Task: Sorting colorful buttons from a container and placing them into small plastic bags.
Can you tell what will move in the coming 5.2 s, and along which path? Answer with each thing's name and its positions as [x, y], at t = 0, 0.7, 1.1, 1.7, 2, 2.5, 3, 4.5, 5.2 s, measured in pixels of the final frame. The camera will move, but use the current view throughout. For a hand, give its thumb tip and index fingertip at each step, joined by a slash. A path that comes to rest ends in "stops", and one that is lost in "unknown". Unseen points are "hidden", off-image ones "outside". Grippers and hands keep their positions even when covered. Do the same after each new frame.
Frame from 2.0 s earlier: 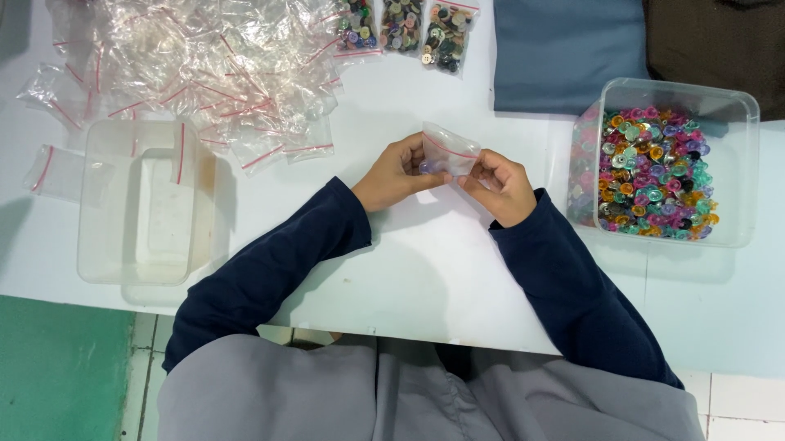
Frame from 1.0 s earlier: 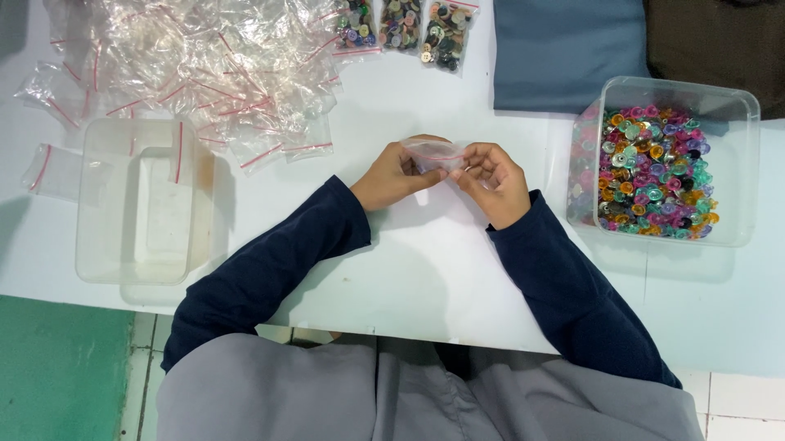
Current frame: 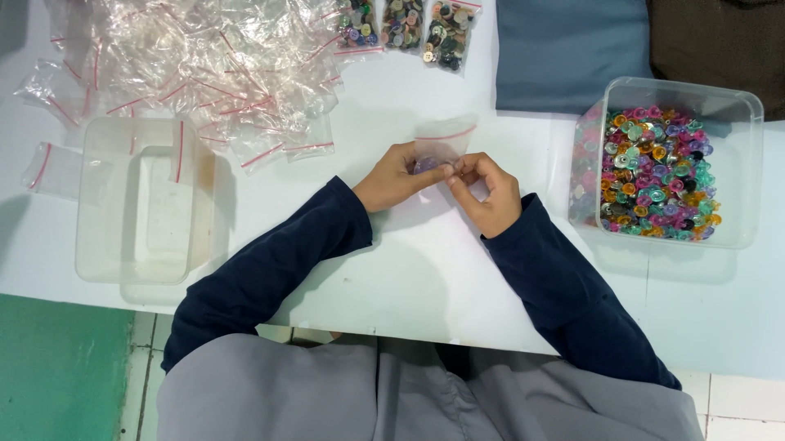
small zip bag of purple buttons: [442, 147] [429, 148] [436, 134] [470, 140] [480, 144] [479, 145] [480, 143] [480, 156] [478, 156]
left hand: [452, 170]/[460, 161] [454, 167]/[460, 162] [452, 175]/[453, 149] [452, 177]/[451, 146] [453, 177]/[452, 147] [448, 170]/[448, 145] [450, 171]/[450, 145] [449, 167]/[452, 161] [451, 183]/[456, 160]
right hand: [453, 178]/[456, 172] [450, 174]/[455, 160] [458, 168]/[461, 162] [472, 168]/[472, 164] [479, 170]/[481, 163] [474, 173]/[474, 160] [476, 169]/[475, 160] [469, 170]/[469, 160] [471, 165]/[468, 161]

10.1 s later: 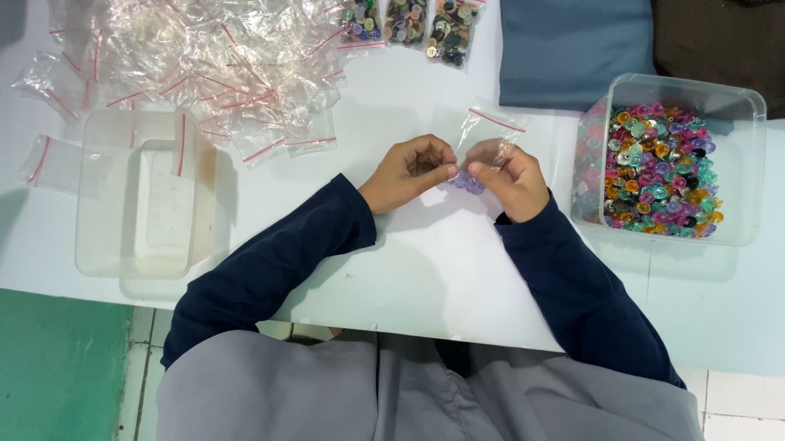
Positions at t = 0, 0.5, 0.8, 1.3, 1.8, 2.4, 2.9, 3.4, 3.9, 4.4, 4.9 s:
small zip bag of purple buttons: [482, 148] [477, 147] [475, 149] [480, 164] [479, 146] [475, 151] [476, 144] [476, 137] [480, 141] [476, 144] [485, 137]
right hand: [469, 165]/[471, 150] [467, 174]/[473, 153] [458, 184]/[464, 156] [451, 190]/[455, 160] [451, 183]/[456, 164] [469, 164]/[468, 158] [472, 158]/[466, 158] [483, 153]/[477, 150] [474, 167]/[474, 156] [471, 165]/[471, 158] [477, 156]/[476, 150]

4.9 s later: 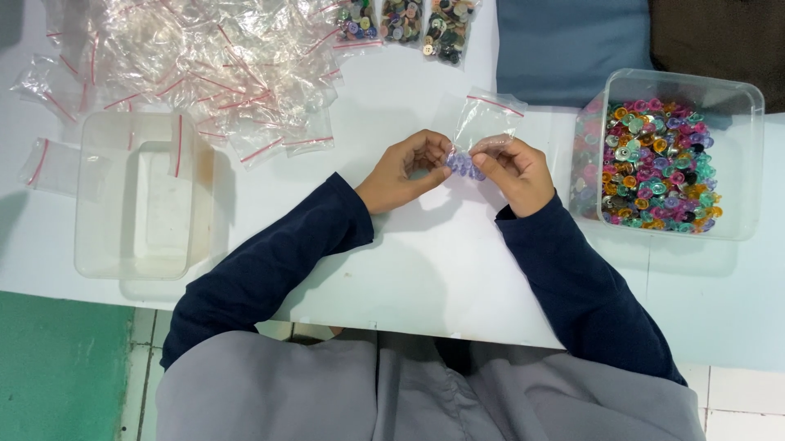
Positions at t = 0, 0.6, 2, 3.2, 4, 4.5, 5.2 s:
small zip bag of purple buttons: [481, 135] [480, 135] [454, 177] [450, 184] [447, 197] [444, 186] [447, 180]
left hand: [450, 170]/[452, 151] [447, 173]/[450, 156] [450, 164]/[452, 166] [441, 150]/[444, 170] [454, 165]/[454, 173] [445, 149]/[444, 164] [439, 140]/[442, 162]
right hand: [474, 154]/[472, 147] [473, 164]/[474, 149] [445, 204]/[445, 183] [478, 150]/[470, 170] [459, 169]/[464, 174] [468, 157]/[467, 169] [473, 151]/[474, 171]

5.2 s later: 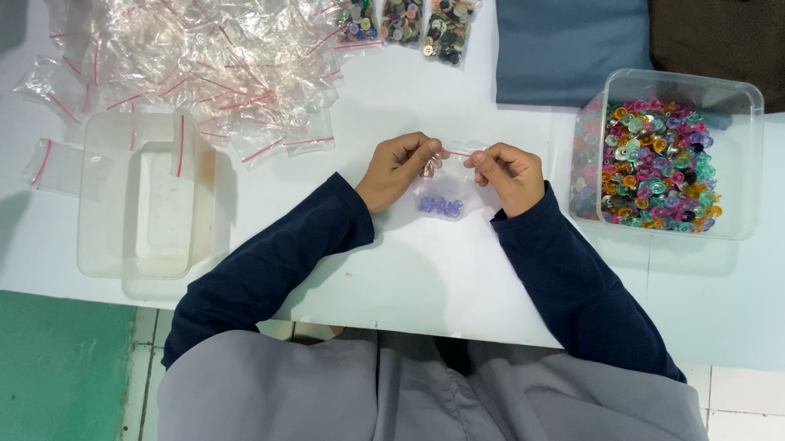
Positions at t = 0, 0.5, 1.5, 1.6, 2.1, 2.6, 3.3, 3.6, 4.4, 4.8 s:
small zip bag of purple buttons: [446, 180] [447, 180] [412, 181] [387, 186] [170, 225] [190, 235] [200, 234] [200, 234] [207, 234] [207, 234]
left hand: [438, 140]/[441, 161] [435, 142]/[438, 164] [390, 203]/[383, 190] [353, 204]/[345, 194] [138, 249]/[128, 251] [168, 265]/[150, 263] [198, 257]/[175, 235] [193, 254]/[170, 231] [206, 252]/[189, 240] [171, 234]/[157, 208]
right hand: [472, 151]/[473, 171] [479, 149]/[472, 165] [407, 195]/[415, 190] [380, 201]/[386, 196] [152, 220]/[151, 218] [189, 218]/[174, 214] [200, 211]/[176, 197] [205, 209]/[194, 196] [218, 167]/[185, 157] [245, 171]/[221, 161]

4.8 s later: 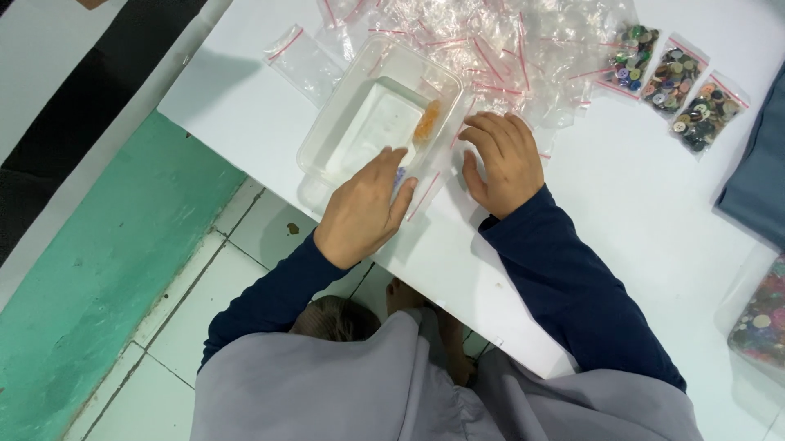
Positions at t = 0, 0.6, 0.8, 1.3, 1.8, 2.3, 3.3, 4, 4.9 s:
left hand: [416, 182]/[404, 151] [468, 108]/[433, 96] [467, 96]/[435, 105] [462, 97]/[438, 99] [516, 194]/[494, 124] [554, 238]/[555, 217] outside [778, 297]/outside outside
right hand: [469, 152]/[461, 135] [465, 154]/[460, 132] [460, 157]/[454, 134] [452, 162]/[446, 133] [486, 166]/[479, 152] [575, 231]/[577, 214] outside [780, 312]/outside outside

